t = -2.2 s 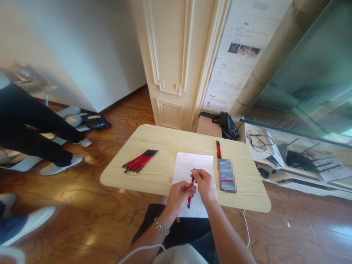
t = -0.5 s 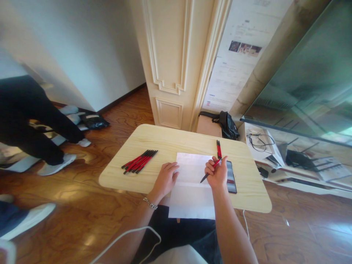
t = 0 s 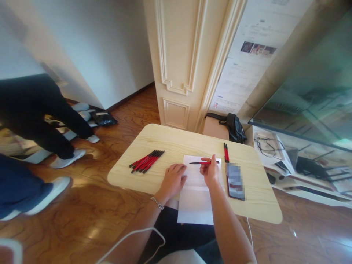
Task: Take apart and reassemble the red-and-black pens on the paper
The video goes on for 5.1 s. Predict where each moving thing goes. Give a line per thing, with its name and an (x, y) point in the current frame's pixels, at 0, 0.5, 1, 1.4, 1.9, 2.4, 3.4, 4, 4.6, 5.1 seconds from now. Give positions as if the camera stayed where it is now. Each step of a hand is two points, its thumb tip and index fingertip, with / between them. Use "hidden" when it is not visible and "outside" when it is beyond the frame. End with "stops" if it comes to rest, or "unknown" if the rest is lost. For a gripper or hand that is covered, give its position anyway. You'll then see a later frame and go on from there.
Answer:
red-and-black pen: (205, 163) (200, 161) (197, 162) (198, 161) (211, 163) (221, 171) (211, 183) (236, 153) (231, 154) (230, 153)
right hand: (214, 155)/(203, 160) (192, 159)/(191, 161) (190, 161)/(189, 162) (191, 160)/(190, 162) (210, 158)/(208, 155) (233, 161)/(224, 168) (214, 190)/(212, 186) (235, 155)/(234, 156) (229, 155)/(231, 157) (229, 154)/(230, 158)

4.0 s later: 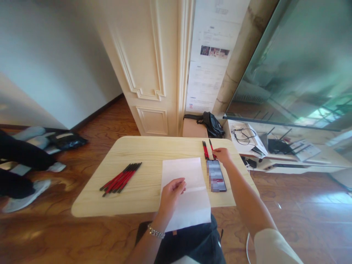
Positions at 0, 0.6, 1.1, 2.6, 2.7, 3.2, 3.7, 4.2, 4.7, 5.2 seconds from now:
red-and-black pen: hidden hidden hidden (133, 178) (138, 177) (181, 180) (180, 182) (180, 182) (183, 183) (181, 188)
left hand: (185, 183)/(185, 179) (179, 185)/(179, 182) (162, 185)/(162, 181) (132, 184)/(132, 186) (137, 184)/(137, 186) (180, 187)/(179, 187) (176, 189)/(176, 191) (171, 189)/(172, 188) (172, 187)/(174, 186) (184, 187)/(183, 190)
right hand: (212, 151)/(212, 152) (208, 152)/(210, 154) (208, 151)/(210, 155) (182, 179)/(181, 180) (184, 179)/(183, 180) (199, 184)/(196, 185) (195, 192)/(192, 186) (190, 178)/(189, 179) (180, 170)/(182, 176) (182, 173)/(180, 176)

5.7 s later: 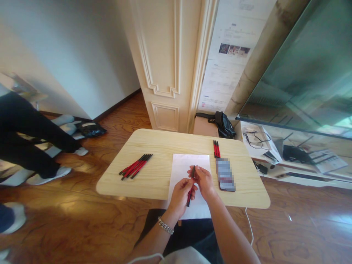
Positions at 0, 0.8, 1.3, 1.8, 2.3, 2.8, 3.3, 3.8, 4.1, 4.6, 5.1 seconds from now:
red-and-black pen: (191, 188) (190, 188) (191, 188) (190, 189) (189, 188) (188, 188) (188, 190) (185, 198) (180, 197) (183, 195) (185, 197)
black pen tip section: hidden hidden hidden hidden hidden hidden (191, 172) (197, 163) (188, 168) stops
left hand: (193, 180)/(194, 184) (192, 181)/(196, 184) (193, 181)/(196, 182) (193, 182)/(194, 179) (192, 181)/(195, 180) (191, 181)/(193, 180) (190, 183)/(193, 180) (188, 187)/(190, 185) (184, 185)/(186, 182) (186, 182)/(189, 181) (187, 185)/(190, 184)
right hand: (197, 167)/(192, 168) (196, 168)/(191, 168) (194, 169)/(193, 168) (195, 169)/(191, 169) (194, 170)/(191, 169) (193, 170)/(189, 168) (193, 172)/(190, 169) (197, 161)/(195, 160) (186, 169)/(187, 169) (189, 172)/(187, 175) (193, 169)/(194, 173)

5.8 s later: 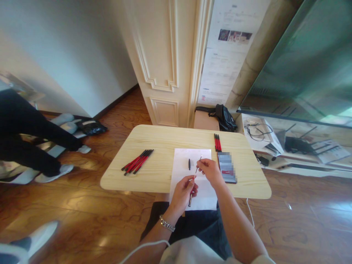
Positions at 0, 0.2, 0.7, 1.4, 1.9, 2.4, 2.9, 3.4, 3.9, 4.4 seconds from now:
red-and-black pen: (192, 191) (190, 193) (191, 187) (193, 189) (194, 189) (199, 175) (204, 164) stops
left hand: (194, 180)/(196, 177) (193, 180)/(195, 179) (192, 175)/(195, 179) (194, 177)/(196, 182) (193, 177)/(193, 182) (195, 172)/(195, 172) (191, 175)/(191, 175) (189, 174)/(190, 176) (193, 177)/(193, 180) (193, 177)/(192, 179)
right hand: (198, 162)/(197, 166) (197, 160)/(198, 161) (196, 166)/(192, 169) (198, 171)/(195, 168) (203, 165)/(199, 161) (201, 176)/(199, 174) (204, 165)/(204, 166) (210, 167)/(206, 167) (227, 170)/(224, 167) (203, 161)/(205, 163)

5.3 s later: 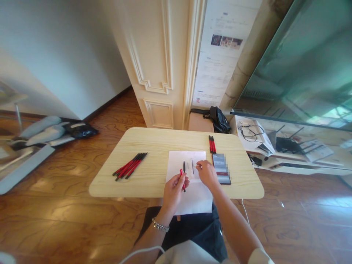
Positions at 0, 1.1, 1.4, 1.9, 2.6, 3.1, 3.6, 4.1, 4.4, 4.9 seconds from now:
thin pen refill: (193, 166) (193, 166) (193, 166) (192, 164) (193, 166) (190, 173) (187, 170) (186, 170) (190, 168) (189, 169)
small pen spring: (188, 166) (188, 166) (188, 166) (188, 166) (188, 166) (188, 166) (189, 164) (191, 161) (191, 159) (189, 165)
left hand: (185, 176)/(187, 175) (190, 182)/(192, 178) (191, 183)/(194, 179) (189, 183)/(191, 178) (190, 182)/(192, 176) (190, 182)/(193, 180) (187, 182)/(189, 178) stops
right hand: (198, 166)/(197, 164) (194, 175)/(187, 176) (193, 175)/(188, 174) (193, 162)/(195, 164) (197, 159)/(196, 158) (193, 170)/(191, 170) (190, 164)/(190, 164) (190, 161)/(189, 161) (194, 158)/(193, 157) (191, 163)/(189, 161)

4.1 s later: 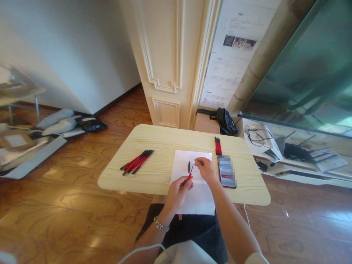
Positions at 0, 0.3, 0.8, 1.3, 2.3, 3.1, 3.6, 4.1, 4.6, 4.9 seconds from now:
red-and-black pen: (186, 181) (189, 181) (189, 181) (185, 181) (188, 182) (192, 187) stops
black pen tip section: (189, 166) (189, 166) (189, 166) (189, 166) (198, 157) (195, 171) hidden hidden hidden hidden
left hand: (192, 181)/(193, 177) (194, 182)/(196, 179) (193, 182)/(196, 179) (189, 182)/(192, 179) (192, 183)/(195, 180) (194, 183)/(199, 184) (196, 183)/(196, 186) stops
right hand: (196, 161)/(194, 161) (201, 158)/(199, 157) (197, 163)/(196, 161) (192, 164)/(191, 165) (201, 155)/(200, 153) (198, 168)/(195, 167) stops

